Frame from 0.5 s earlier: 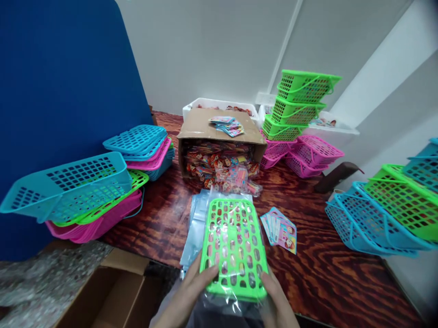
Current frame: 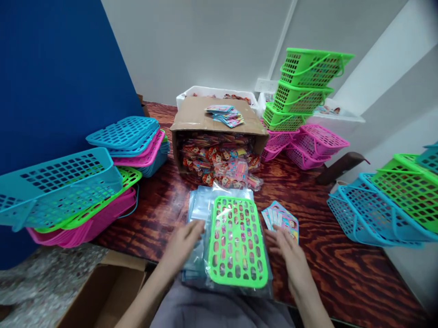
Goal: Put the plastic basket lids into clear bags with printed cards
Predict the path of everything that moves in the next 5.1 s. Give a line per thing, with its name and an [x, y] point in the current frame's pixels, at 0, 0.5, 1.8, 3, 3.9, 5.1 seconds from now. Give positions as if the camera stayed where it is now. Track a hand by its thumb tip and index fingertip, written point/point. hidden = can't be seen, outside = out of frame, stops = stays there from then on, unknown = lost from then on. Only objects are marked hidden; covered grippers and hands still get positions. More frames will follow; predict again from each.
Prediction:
green lidded plastic basket: [237, 241] [237, 240] [243, 239] [234, 233] [235, 224] [235, 225]
clear plastic bag: [237, 241] [237, 238] [243, 243] [234, 237] [237, 231] [237, 234]
pink printed cartoon card: [290, 228] [290, 228] [290, 228] [290, 233] [293, 240] [294, 228]
left hand: [204, 223]/[208, 229] [205, 193]/[201, 202] [219, 221]/[228, 227] [220, 289]/[233, 264] [230, 260]/[238, 244] [219, 275]/[230, 273]
right hand: [275, 229]/[270, 226] [259, 195]/[257, 202] [266, 225]/[250, 224] [290, 221]/[291, 220] [261, 282]/[263, 260] [288, 228]/[296, 219]

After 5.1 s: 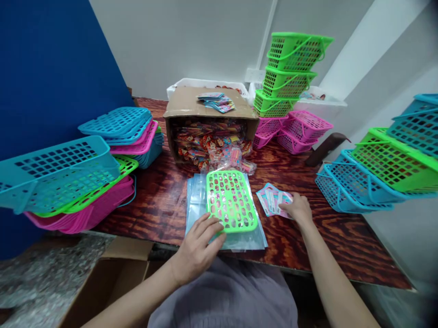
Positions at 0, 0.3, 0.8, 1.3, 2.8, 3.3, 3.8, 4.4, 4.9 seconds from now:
pink printed cartoon card: [285, 204] [300, 217] [238, 250] [234, 245] [223, 200] [222, 205] [222, 203] [227, 194] [227, 196]
left hand: [218, 240]/[228, 237] [221, 229]/[227, 231] [224, 232]/[228, 223] [234, 252]/[232, 264] [211, 202]/[207, 204] [208, 203]/[203, 197] [215, 230]/[227, 226] [211, 228]/[223, 223] [218, 236]/[225, 224]
right hand: [280, 204]/[287, 196] [291, 212]/[293, 208] [230, 249]/[234, 222] [243, 256]/[257, 231] [238, 228]/[230, 205] [272, 218]/[271, 207] unknown

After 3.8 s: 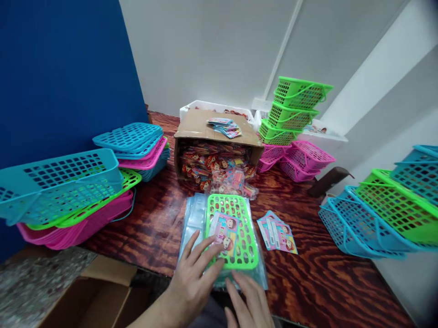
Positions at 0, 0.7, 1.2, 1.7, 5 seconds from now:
green lidded plastic basket: [231, 230] [230, 228] [230, 228] [229, 232] [141, 218]
clear plastic bag: [232, 238] [231, 236] [231, 237] [232, 241] [140, 224]
pink printed cartoon card: [223, 233] [229, 223] [229, 225] [146, 212] [146, 212]
left hand: [213, 266]/[226, 262] [209, 264]/[223, 260] [216, 273]/[224, 260] [211, 233]/[203, 238] [212, 252]/[214, 259]

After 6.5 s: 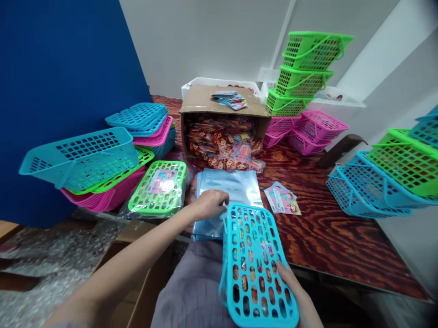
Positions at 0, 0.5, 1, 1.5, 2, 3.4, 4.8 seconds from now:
blue lidded plastic basket: [256, 262] [243, 270] [241, 264] [241, 264] [241, 264] [240, 264] [249, 292]
clear plastic bag: [229, 194] [231, 197] [232, 195] [230, 195] [230, 197] [231, 199] [244, 252]
left hand: [223, 206]/[227, 206] [230, 205]/[227, 209] [232, 207]/[228, 209] [225, 203]/[223, 204] [210, 214]/[212, 218] [220, 237]/[201, 222] unknown
right hand: [275, 259]/[267, 249] [265, 262]/[259, 247] [268, 236]/[266, 227] [248, 200]/[245, 201] [254, 213]/[253, 219] unknown

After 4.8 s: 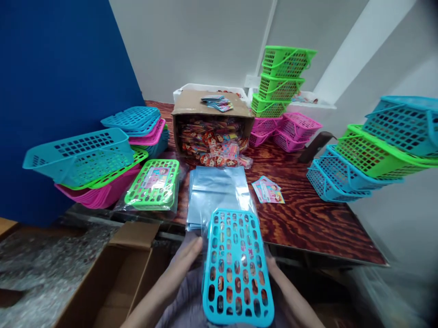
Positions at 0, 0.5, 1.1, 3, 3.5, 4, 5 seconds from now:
blue lidded plastic basket: [236, 264] [236, 259] [236, 258] [237, 262] [234, 257] [232, 202] [229, 186]
clear plastic bag: [231, 232] [234, 231] [234, 240] [236, 252] [234, 248] [234, 206] [231, 198]
right hand: [270, 253]/[251, 247] [251, 226]/[242, 220] [271, 247]/[263, 236] [256, 251]/[250, 237] [261, 269]/[252, 256] [251, 210]/[245, 203] [262, 222]/[261, 216]

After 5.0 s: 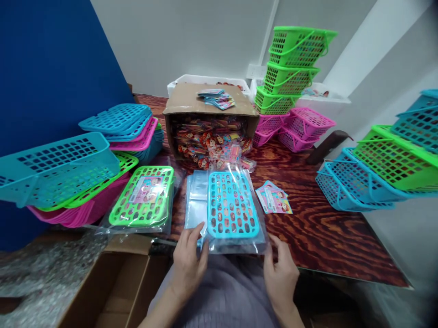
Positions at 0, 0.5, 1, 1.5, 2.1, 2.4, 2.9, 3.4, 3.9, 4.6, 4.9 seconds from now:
pink printed cartoon card: [281, 204] [281, 204] [281, 204] [284, 199] [292, 219] [303, 219] [244, 255] [235, 244] [235, 258] [234, 279] [239, 262]
left hand: [205, 237]/[205, 222] [204, 245]/[198, 225] [207, 233]/[211, 218] [208, 237]/[220, 231] [219, 232]/[224, 233] [221, 232]/[225, 234] [219, 231]/[222, 233] [217, 233]/[223, 234] [198, 263]/[202, 260] [232, 260]/[229, 259] [211, 244]/[214, 232]
right hand: [269, 243]/[268, 235] [263, 251]/[267, 235] [256, 244]/[253, 224] [289, 199]/[291, 204] [296, 226]/[299, 220] [310, 226]/[318, 227] [254, 249]/[257, 247] [243, 282]/[241, 257] [240, 277]/[232, 264] [250, 300]/[238, 280] [261, 283]/[248, 266]

